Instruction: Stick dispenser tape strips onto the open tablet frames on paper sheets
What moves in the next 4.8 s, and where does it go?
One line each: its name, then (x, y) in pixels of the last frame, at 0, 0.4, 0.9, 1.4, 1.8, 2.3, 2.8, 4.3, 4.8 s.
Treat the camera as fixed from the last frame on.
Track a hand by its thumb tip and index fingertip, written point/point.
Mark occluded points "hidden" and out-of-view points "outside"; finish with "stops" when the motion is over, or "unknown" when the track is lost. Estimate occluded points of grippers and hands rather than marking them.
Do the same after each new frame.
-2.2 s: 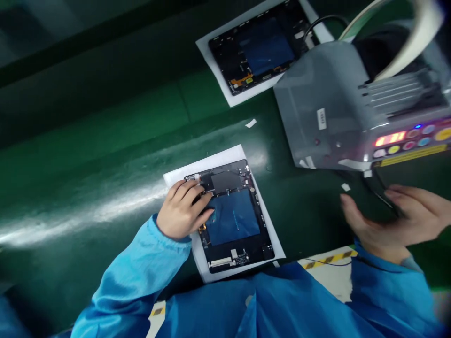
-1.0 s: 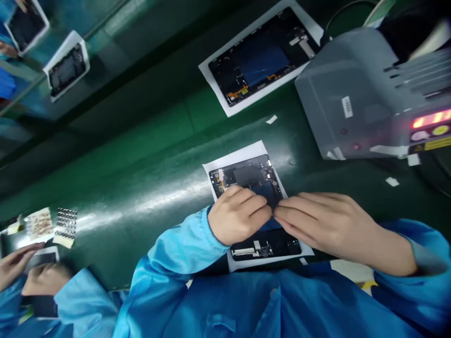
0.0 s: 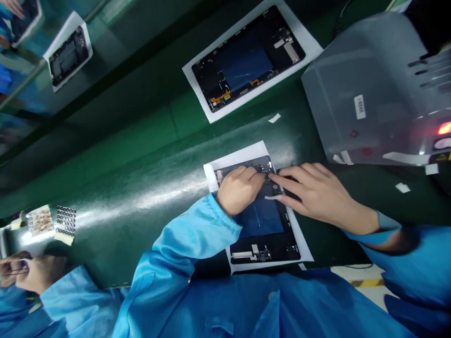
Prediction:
open black tablet frame on paper sheet: (247, 58) (247, 58) (247, 58) (247, 58) (247, 58) (247, 58) (247, 58) (185, 129) (257, 210)
black tweezers: hidden hidden hidden hidden (279, 183) hidden hidden hidden (442, 187)
white tape strip: (271, 198) (268, 195) (271, 197) (266, 199) (266, 195) (277, 178) (264, 177) (133, 175) (133, 175)
left hand: (264, 180)/(259, 182) (266, 180)/(263, 182) (263, 179)/(262, 181) (266, 179)/(265, 175) (272, 174)/(270, 171) (262, 179)/(258, 180) (265, 176)/(259, 180) (203, 154)/(211, 161) (242, 222)/(233, 220)
right hand: (279, 194)/(271, 177) (275, 190)/(270, 173) (275, 192)/(269, 175) (273, 197)/(268, 178) (272, 195)/(270, 182) (283, 185)/(276, 174) (275, 184)/(267, 177) unknown

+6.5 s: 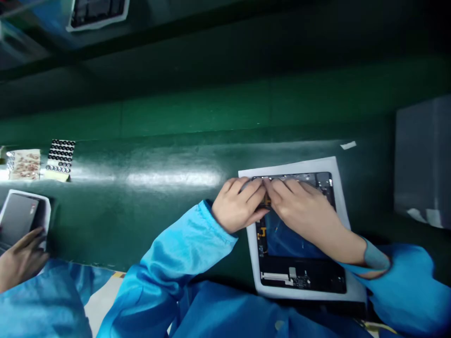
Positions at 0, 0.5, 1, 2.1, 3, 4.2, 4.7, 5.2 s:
black tweezers: hidden outside hidden (300, 206) hidden outside hidden hidden
white tape strip: hidden outside hidden (283, 215) (272, 203) hidden hidden hidden
white tape strip: hidden hidden hidden hidden hidden outside (322, 209) (322, 210)
left hand: (272, 211)/(267, 189) (262, 199)/(269, 184) (266, 207)/(267, 193) (270, 220)/(273, 200) (269, 217)/(276, 201) (266, 210)/(273, 197) (315, 205)/(297, 197) (321, 198)/(308, 197)
right hand: (277, 195)/(267, 183) outside unknown

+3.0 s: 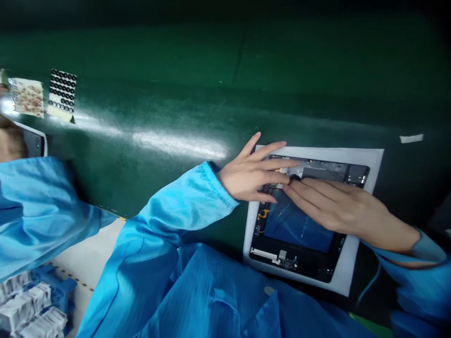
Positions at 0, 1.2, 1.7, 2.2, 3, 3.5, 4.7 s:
white tape strip: hidden outside (333, 203) (332, 204) (331, 206) (321, 212) (337, 186)
left hand: (272, 199)/(284, 185) (271, 192)/(283, 180) (329, 197)/(311, 186) (337, 191)/(322, 187) (351, 195)/(339, 193) (345, 196)/(334, 194) (329, 198)/(336, 190)
right hand: (306, 193)/(287, 190) outside (345, 209)/(357, 193) (340, 212)/(343, 192) (356, 213)/(363, 193) (342, 208)/(348, 187) (354, 203)/(342, 192)

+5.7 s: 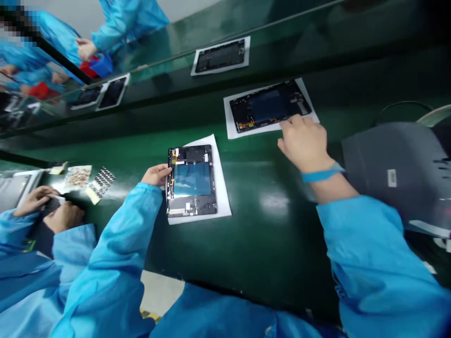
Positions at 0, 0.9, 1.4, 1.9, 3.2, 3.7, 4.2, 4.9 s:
open black tablet frame on paper sheet: (192, 180) (175, 172) (175, 172) (175, 172) hidden hidden hidden hidden
open black tablet frame on paper sheet: (270, 106) (271, 191) (285, 241) (287, 238) stops
white tape strip: hidden (439, 234) outside hidden hidden hidden (263, 195) (263, 195)
white tape strip: hidden hidden hidden hidden hidden outside (355, 238) (267, 229)
left hand: (182, 168)/(177, 171) (274, 204)/(267, 208) (256, 233)/(242, 234) (270, 214)/(262, 198) (264, 216)/(263, 203) (258, 209)/(266, 201) (259, 227)/(262, 214) (263, 240)/(264, 213)
right hand: (275, 135)/(276, 132) (293, 234)/(283, 229) (446, 251)/outside unknown

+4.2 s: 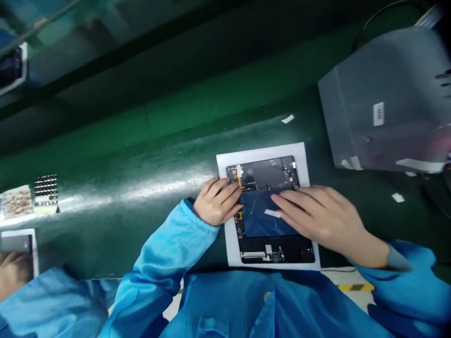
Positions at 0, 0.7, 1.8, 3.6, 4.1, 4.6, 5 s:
white tape strip: (337, 192) (248, 204) (239, 191) hidden hidden hidden hidden
left hand: (242, 205)/(243, 191) (248, 217)/(245, 189) (246, 201)/(251, 188) (252, 201)/(252, 187) (287, 182)/(278, 180) (281, 173)/(277, 175) (292, 183)/(287, 183)

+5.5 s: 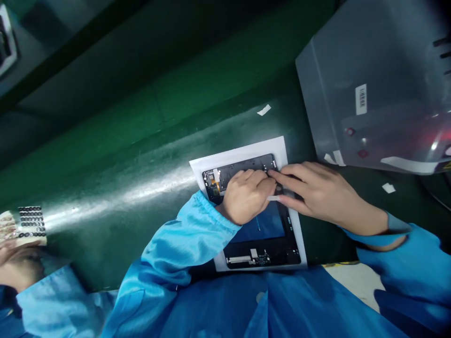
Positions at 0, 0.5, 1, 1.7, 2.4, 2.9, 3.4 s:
white tape strip: (273, 198) (270, 205) (274, 206) (274, 203) (267, 181) (267, 180) (267, 183)
left hand: (276, 185)/(270, 185) (266, 180)/(262, 183) (261, 192)/(265, 183) (261, 195)/(265, 187) (261, 194)/(264, 187) (261, 194)/(265, 185) (206, 212)/(210, 189)
right hand: (277, 195)/(272, 173) (276, 198)/(273, 179) (280, 200)/(270, 184) (283, 199)/(268, 185) (278, 193)/(267, 187) (276, 194)/(268, 184) (277, 210)/(269, 193)

